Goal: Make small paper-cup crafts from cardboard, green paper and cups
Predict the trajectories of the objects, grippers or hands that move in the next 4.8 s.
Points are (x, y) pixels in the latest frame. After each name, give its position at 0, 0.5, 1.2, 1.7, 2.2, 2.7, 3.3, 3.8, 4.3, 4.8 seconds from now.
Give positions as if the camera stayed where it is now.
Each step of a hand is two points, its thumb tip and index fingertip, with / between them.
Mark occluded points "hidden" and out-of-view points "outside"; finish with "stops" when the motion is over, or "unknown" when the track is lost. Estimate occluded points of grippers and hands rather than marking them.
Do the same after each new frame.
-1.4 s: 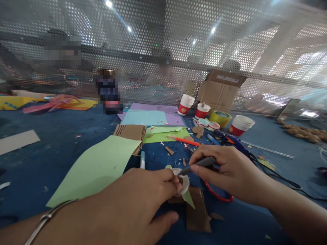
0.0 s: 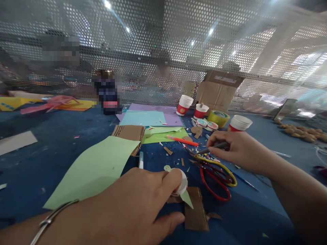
dark gray pen: (215, 147) (210, 156) (210, 156) (210, 156) (210, 156) hidden hidden hidden hidden hidden
orange marker: (184, 142) (186, 142) (195, 132) (199, 138) (197, 148) (205, 161) (203, 156) (213, 149) (200, 165) (197, 166)
translucent marker cap: (170, 137) (170, 138) (179, 132) (181, 142) (174, 155) hidden hidden hidden hidden hidden
paper-cup turtle with green head and tail: (179, 183) (178, 183) (177, 186) (177, 189) (177, 189) (177, 189) (177, 189) (177, 189) (179, 187) (181, 186)
left hand: (176, 212)/(177, 197) (178, 218)/(178, 201) (177, 178)/(176, 184) (177, 178)/(176, 179) (182, 159)/(182, 148) (196, 174)/(185, 184) (185, 157)/(181, 178) (163, 151)/(167, 151) (161, 187)/(169, 199) (157, 188)/(170, 198)
right hand: (209, 148)/(210, 149) (199, 144)/(199, 143) (206, 131)/(207, 131) (213, 131)/(214, 132) (214, 138)/(213, 137) (206, 143)/(207, 154) (207, 141)/(207, 153) (213, 133)/(214, 143) (191, 160)/(194, 168) (189, 162)/(190, 169)

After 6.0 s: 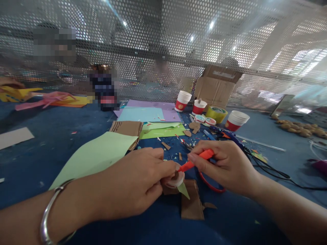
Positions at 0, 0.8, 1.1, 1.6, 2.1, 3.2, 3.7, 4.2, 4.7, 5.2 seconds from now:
orange marker: (196, 160) (194, 167) (200, 159) (189, 158) (186, 160) (187, 158) (202, 160) (199, 187) (190, 197) (190, 197)
paper-cup turtle with green head and tail: (175, 178) (175, 178) (177, 178) (173, 174) (173, 174) (174, 174) (172, 182) (166, 189) stops
left hand: (154, 180)/(165, 188) (156, 178)/(165, 187) (157, 184)/(167, 189) (167, 208)/(182, 194) (160, 212)/(179, 195) (159, 212)/(173, 201) (174, 165)/(164, 181) (206, 156)/(175, 181) (192, 168)/(179, 180) (188, 174)/(187, 180)
right hand: (188, 157)/(190, 165) (187, 163)/(189, 173) (193, 151)/(196, 163) (185, 154)/(186, 162) (181, 154)/(184, 166) (185, 150)/(188, 163) (196, 149)/(204, 167) (191, 178)/(192, 191) (180, 188)/(177, 194) (181, 185)/(177, 193)

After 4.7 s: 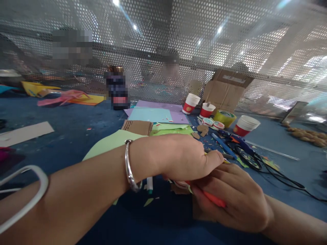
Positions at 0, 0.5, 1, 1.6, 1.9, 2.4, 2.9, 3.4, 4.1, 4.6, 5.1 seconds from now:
orange marker: (207, 195) (208, 194) (212, 186) (218, 175) (214, 176) (214, 173) (212, 162) (207, 161) (202, 152) (203, 155) (207, 157)
paper-cup turtle with green head and tail: (182, 184) (181, 185) (182, 184) (184, 182) (184, 180) (184, 182) (186, 184) (188, 180) (190, 174) stops
left hand: (206, 168)/(193, 178) (203, 174)/(201, 179) (199, 167)/(196, 171) (198, 163)/(190, 171) (197, 163)/(184, 177) (189, 169)/(184, 174) (187, 177)/(182, 182) (185, 176)/(179, 183) (180, 178)/(178, 181) (184, 180)/(177, 184) (176, 184)/(176, 189)
right hand: (197, 185)/(193, 191) (198, 182)/(193, 189) (205, 178)/(205, 190) (213, 166)/(221, 181) (209, 167)/(217, 182) (208, 164)/(212, 178) (207, 153)/(212, 168) (204, 152)/(214, 167) (197, 142)/(207, 158) (198, 145)/(203, 159) (199, 149)/(205, 163)

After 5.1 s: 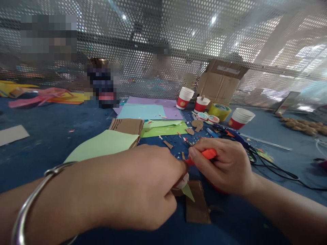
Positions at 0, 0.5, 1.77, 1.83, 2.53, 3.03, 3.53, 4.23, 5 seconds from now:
orange marker: (199, 157) (194, 156) (194, 158) (196, 157) (209, 163) (199, 175) (192, 175) (192, 175) (196, 171)
paper-cup turtle with green head and tail: (181, 180) (178, 178) (180, 177) (180, 177) (176, 180) (176, 178) stops
left hand: (164, 192)/(165, 197) (158, 193)/(167, 187) unknown
right hand: (191, 149)/(198, 164) (188, 149)/(194, 163) (188, 151)/(196, 166) (189, 150)/(195, 165) (204, 149)/(210, 167) (195, 166)/(200, 180) (188, 168)/(188, 177) (191, 167)/(190, 175) (196, 161)/(198, 180)

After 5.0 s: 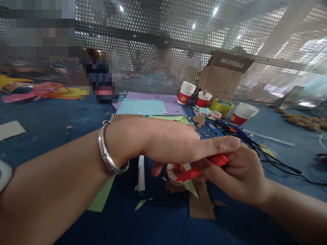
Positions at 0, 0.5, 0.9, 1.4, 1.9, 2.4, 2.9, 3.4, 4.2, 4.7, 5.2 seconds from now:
orange marker: (202, 168) (203, 167) (224, 157) (233, 152) (227, 156) (232, 155) (232, 153) (203, 147) (216, 116) (216, 113) (213, 114)
small cardboard hexagon template: (178, 171) (179, 171) (182, 172) (184, 169) (180, 164) (181, 163) (184, 165) (175, 161) (159, 153) hidden hidden
paper-cup turtle with green head and tail: (178, 173) (179, 173) (180, 172) (181, 171) (181, 171) (181, 171) (181, 171) (181, 171) (202, 129) (200, 124) (197, 124)
left hand: (242, 151)/(205, 174) (248, 147)/(204, 171) (232, 137)/(201, 157) (188, 168)/(182, 159) (180, 166)/(182, 157) (175, 171)/(180, 163) (175, 168)/(183, 166) (159, 146)/(162, 147) (207, 140)/(204, 134) (207, 132)/(201, 125) (208, 130)/(201, 125)
right hand: (201, 157)/(204, 177) (204, 157)/(209, 176) (216, 145)/(221, 162) (224, 141)/(231, 157) (217, 146)/(224, 161) (221, 144)/(229, 160) (222, 142)/(232, 159) (195, 158)/(188, 148) (202, 139)/(206, 121) (206, 135)/(206, 118) (205, 135)/(203, 118)

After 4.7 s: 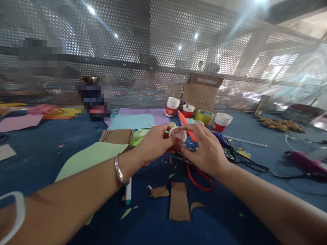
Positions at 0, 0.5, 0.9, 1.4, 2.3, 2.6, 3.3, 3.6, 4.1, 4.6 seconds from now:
orange marker: (187, 126) (185, 127) (184, 128) (186, 126) (180, 132) (179, 133) (190, 122) (187, 127) (186, 128) (187, 126)
paper-cup turtle with green head and tail: (178, 135) (176, 136) (175, 136) (175, 132) (170, 143) (171, 143) (168, 139) (171, 140) (173, 142) (168, 136)
left hand: (182, 142)/(178, 136) (183, 140)/(179, 136) (177, 127)/(180, 133) (176, 121)/(179, 127) (172, 128)/(176, 138) (173, 128)/(175, 140) (173, 136)/(175, 134) (179, 139)/(178, 136) (181, 140)/(176, 137) (174, 133)/(169, 135)
right hand: (183, 145)/(180, 131) (182, 145)/(178, 131) (178, 142)/(178, 131) (180, 139)/(180, 128) (177, 145)/(174, 136) (177, 146)/(174, 139) (185, 136)/(183, 127) (183, 138)/(180, 131) stops

